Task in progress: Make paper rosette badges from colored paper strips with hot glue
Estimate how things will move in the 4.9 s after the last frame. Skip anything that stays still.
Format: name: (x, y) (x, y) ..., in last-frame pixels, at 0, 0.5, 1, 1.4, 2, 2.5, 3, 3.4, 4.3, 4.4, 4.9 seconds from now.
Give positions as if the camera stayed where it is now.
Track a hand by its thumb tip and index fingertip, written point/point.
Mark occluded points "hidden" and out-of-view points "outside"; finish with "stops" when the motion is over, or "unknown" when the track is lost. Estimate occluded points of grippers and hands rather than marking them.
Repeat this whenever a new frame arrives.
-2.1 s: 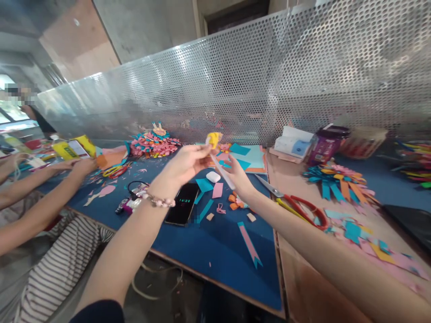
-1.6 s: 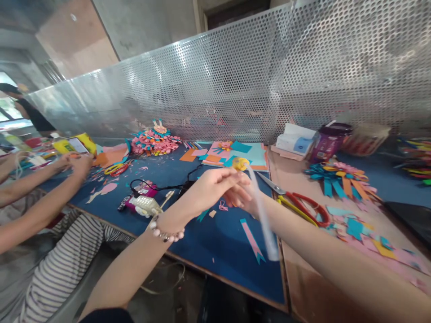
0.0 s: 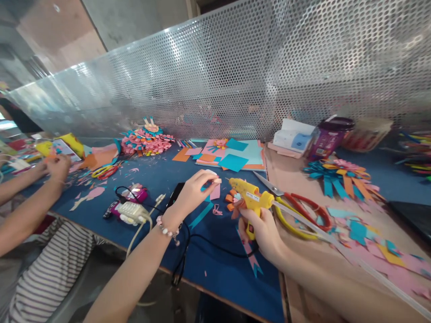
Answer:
right hand: (240, 207)/(236, 215) (240, 207)/(235, 213) (238, 208)/(239, 224) (243, 205)/(240, 219) (242, 204)/(241, 222) (240, 205)/(235, 219) (239, 208)/(239, 224) (238, 208)/(241, 224) stops

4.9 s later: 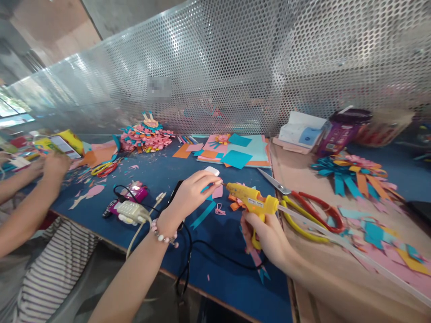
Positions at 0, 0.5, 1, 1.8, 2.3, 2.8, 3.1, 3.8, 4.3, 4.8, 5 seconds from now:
yellow hot glue gun: (253, 201) (261, 196) (179, 153) (168, 165) stops
orange and light blue paper rosette: (237, 202) (237, 202) (237, 202) (242, 199) (245, 175) (240, 177) (239, 179) stops
small beige paper piece: (220, 182) (215, 175) (167, 147) (226, 185) stops
left hand: (218, 185)/(222, 182) (212, 178)/(214, 175) (169, 152)/(165, 146) (225, 187)/(225, 184) (226, 187)/(226, 186) stops
right hand: (242, 214)/(248, 228) (248, 202)/(247, 216) (171, 150)/(171, 154) (246, 196)/(249, 193) (252, 170)/(258, 172) (249, 174)/(259, 171) (248, 176)/(257, 174) (246, 178)/(255, 178) stops

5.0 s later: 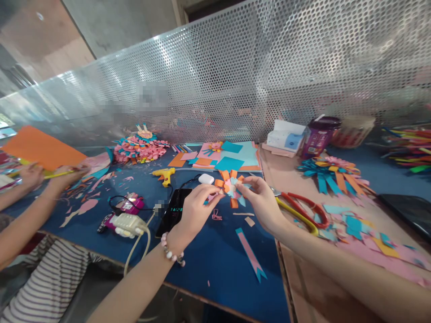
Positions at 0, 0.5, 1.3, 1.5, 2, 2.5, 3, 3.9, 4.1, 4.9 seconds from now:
orange and light blue paper rosette: (230, 187) (231, 187) (232, 187) (232, 187) (235, 194) (223, 196) (227, 201) (227, 201) (227, 201) (225, 195)
left hand: (222, 195)/(222, 193) (222, 196)/(222, 194) (221, 196)/(222, 193) (222, 197)/(222, 193) (222, 199)/(217, 187) (223, 200)/(222, 189) (227, 205)/(226, 194) (228, 204)/(226, 195) (227, 204)/(225, 194) (211, 184)/(219, 179)
right hand: (238, 183)/(245, 182) (238, 184)/(244, 182) (238, 184)/(243, 182) (237, 185)/(242, 183) (236, 194)/(236, 195) (230, 199)/(224, 206) (231, 191)/(230, 194) (233, 192)/(237, 198) (233, 191)/(236, 197) (236, 197)/(237, 202)

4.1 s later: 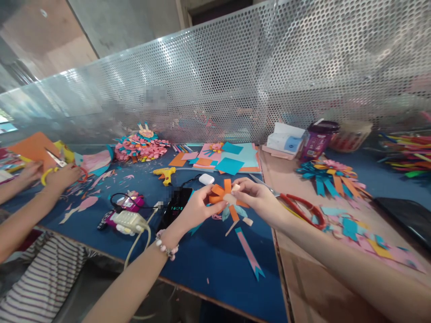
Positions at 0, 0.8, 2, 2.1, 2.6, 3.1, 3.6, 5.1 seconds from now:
orange and light blue paper rosette: (229, 199) (227, 193) (222, 189) (223, 190) (224, 190) (224, 190) (225, 191) (244, 195)
left hand: (227, 203)/(226, 194) (212, 183)/(220, 179) (218, 191)/(212, 174) (219, 191)/(213, 175) (222, 193)/(215, 176) (220, 192)/(217, 191) (221, 192)/(219, 193) (204, 192)/(201, 191)
right hand: (234, 191)/(236, 197) (236, 196)/(237, 201) (226, 195)/(225, 196) (226, 195)/(224, 195) (229, 195)/(227, 197) (226, 196)/(225, 199) (227, 199)/(225, 200) (251, 184)/(245, 178)

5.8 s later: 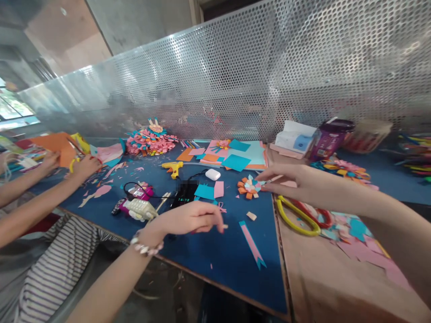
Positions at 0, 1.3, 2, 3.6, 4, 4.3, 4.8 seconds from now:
small beige paper piece: (251, 215) (251, 215) (251, 215) (251, 215) (251, 215) (251, 215) (244, 206)
thin beige strip: (224, 226) (29, 205) hidden hidden hidden hidden hidden
left hand: (222, 219)/(222, 231) (140, 231)/(142, 207) (205, 185)/(221, 183) (277, 216)/(280, 195) (262, 194)/(267, 185) (224, 175)/(229, 172) (233, 188)/(238, 189)
right hand: (263, 185)/(257, 184) (259, 222)/(261, 214) (218, 219)/(218, 192) (295, 202)/(270, 171) (268, 178)/(248, 167) (250, 208)/(250, 209) (246, 209)/(247, 211)

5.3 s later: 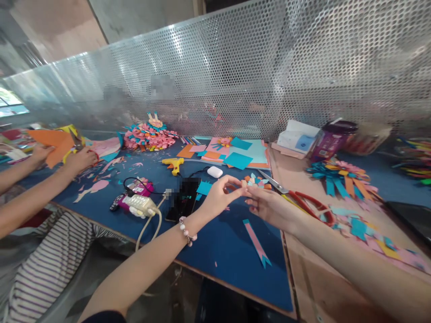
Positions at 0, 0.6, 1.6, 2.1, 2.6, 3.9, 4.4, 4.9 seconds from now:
yellow hot glue gun: (174, 164) (174, 164) (174, 164) (169, 162) (174, 132) (263, 182) (260, 192) (260, 199)
small beige paper piece: (244, 187) (248, 190) (240, 188) (202, 156) (186, 151) (226, 187) (226, 183) (224, 181)
left hand: (246, 190)/(242, 185) (247, 194)/(246, 190) (241, 190)/(237, 188) (203, 158)/(201, 157) (188, 153)/(187, 152) (229, 191)/(226, 190) (226, 186)/(224, 187) (226, 183)/(224, 184)
right hand: (247, 188)/(244, 187) (248, 193)/(245, 192) (241, 178)/(242, 189) (190, 162)/(188, 164) (180, 136)/(183, 135) (254, 194)/(255, 198) (253, 200)/(257, 216) (251, 205)/(259, 228)

